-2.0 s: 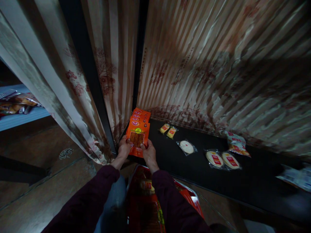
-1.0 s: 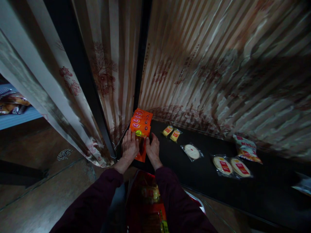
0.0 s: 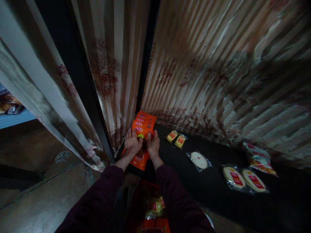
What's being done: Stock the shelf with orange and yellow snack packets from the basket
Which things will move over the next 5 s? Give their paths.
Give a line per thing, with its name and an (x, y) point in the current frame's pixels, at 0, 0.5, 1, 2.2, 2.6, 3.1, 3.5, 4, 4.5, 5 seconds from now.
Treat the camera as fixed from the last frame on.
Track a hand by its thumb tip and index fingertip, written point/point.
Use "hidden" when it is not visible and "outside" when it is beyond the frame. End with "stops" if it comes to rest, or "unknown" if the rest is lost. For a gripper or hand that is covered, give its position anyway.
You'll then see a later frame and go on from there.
left hand: (139, 138)/(134, 129) (140, 134)/(136, 126) (139, 133)/(136, 128) (146, 148)/(144, 137) (145, 149)/(144, 136) (145, 148)/(143, 139) (149, 170)/(152, 164) outside/(158, 223) outside/(150, 221) outside/(146, 229)
right hand: (150, 134)/(155, 130) (152, 131)/(153, 127) (152, 128)/(152, 126) (153, 125)/(152, 122) (154, 132)/(154, 130) (162, 148)/(161, 144) (162, 168)/(159, 163) (162, 199)/(156, 192) outside outside

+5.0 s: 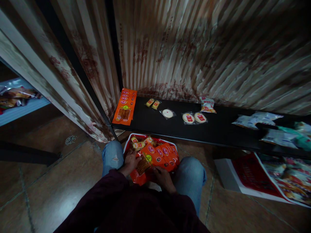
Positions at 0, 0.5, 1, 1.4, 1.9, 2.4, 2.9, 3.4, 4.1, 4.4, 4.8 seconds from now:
orange snack packet: (143, 164) (145, 159) (146, 155) (147, 152) (146, 150) (143, 146) (139, 147) (136, 146) (135, 146) (136, 146) (139, 145)
left hand: (139, 157)/(138, 155) (141, 151)/(141, 152) (141, 148)/(140, 150) (141, 148)/(140, 148) (140, 145)/(138, 142) (138, 144)/(138, 141) (135, 143)/(138, 140) unknown
right hand: (154, 168)/(151, 171) (154, 166)/(153, 165) (152, 160)/(150, 158) (155, 155)/(153, 154) (155, 150)/(153, 152) (148, 147)/(146, 147) (138, 150)/(138, 146) (132, 151)/(132, 147) (144, 148)/(146, 143) (146, 147)/(145, 147) (148, 145)/(147, 146)

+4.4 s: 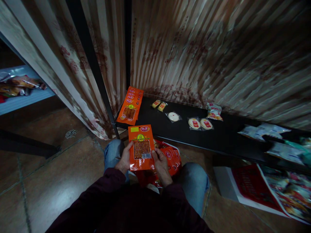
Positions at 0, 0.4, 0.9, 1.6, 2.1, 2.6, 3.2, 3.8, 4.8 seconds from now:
orange snack packet: (142, 148) (145, 147) (145, 148) (146, 147) (150, 150) (150, 149) (141, 143) (134, 134) (131, 120)
left hand: (136, 140)/(143, 143) (136, 143)/(143, 144) (136, 143)/(143, 142) (141, 148)/(143, 143) (147, 151)/(150, 144) (146, 154)/(145, 144) (137, 145)/(132, 137) (130, 135)/(126, 127) (125, 123)/(124, 116)
right hand: (152, 150)/(150, 150) (155, 149)/(153, 149) (154, 150)/(154, 146) (148, 152)/(147, 144) (158, 148)/(149, 144) (152, 149)/(151, 147) (145, 143)/(144, 142) (138, 135)/(138, 133) (134, 123)/(134, 121)

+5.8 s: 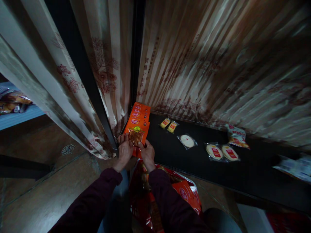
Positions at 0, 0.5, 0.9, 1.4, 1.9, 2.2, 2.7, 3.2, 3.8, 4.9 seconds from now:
orange snack packet: (155, 215) (155, 215) (155, 215) (155, 215) (155, 215) (155, 215) (155, 215) (155, 215) (155, 215) (158, 208)
left hand: (129, 141)/(129, 134) (129, 139)/(129, 132) (129, 140)/(129, 132) (135, 142)/(134, 135) (135, 143)/(133, 134) (135, 143)/(133, 134) (135, 143)/(134, 135) (143, 168)/(148, 162) (148, 206)/(152, 193) (148, 208)/(146, 192)
right hand: (140, 142)/(140, 140) (140, 141)/(141, 139) (140, 142)/(145, 134) (142, 143)/(144, 135) (141, 143)/(143, 134) (141, 146)/(143, 136) (141, 147)/(142, 138) (151, 169)/(146, 162) (153, 203)/(147, 195) (171, 221)/(174, 206)

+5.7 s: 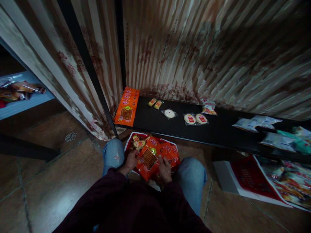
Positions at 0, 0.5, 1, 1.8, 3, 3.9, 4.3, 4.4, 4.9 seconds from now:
orange snack packet: (149, 159) (150, 156) (147, 155) (147, 153) (136, 148) (136, 146) (135, 144) stops
left hand: (136, 157)/(140, 155) (142, 158)/(144, 155) (144, 155)/(145, 153) (143, 155)/(144, 150) (132, 145)/(140, 144) (129, 143)/(136, 143) (126, 141)/(133, 141) (126, 141)/(135, 141) (132, 147)/(134, 139)

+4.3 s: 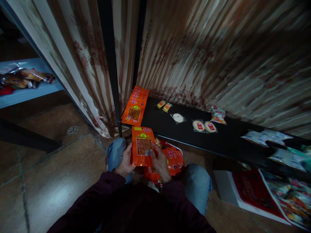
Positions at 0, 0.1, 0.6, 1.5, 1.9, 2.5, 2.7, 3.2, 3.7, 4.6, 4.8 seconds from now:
orange snack packet: (143, 146) (143, 146) (144, 145) (149, 145) (145, 145) (138, 140) (136, 137) (132, 131) (133, 125) (135, 119) (135, 119)
left hand: (134, 143)/(142, 143) (135, 143)/(143, 144) (141, 150)/(142, 141) (146, 153)/(147, 143) unknown
right hand: (151, 149)/(151, 143) (151, 150)/(150, 143) (150, 149)/(148, 143) (154, 152)/(153, 150) (152, 149)/(149, 148) (143, 148)/(145, 146) (140, 145)/(141, 140) (135, 138)/(136, 134) (136, 133)/(137, 129) (138, 127)/(138, 123) (139, 125)/(139, 122)

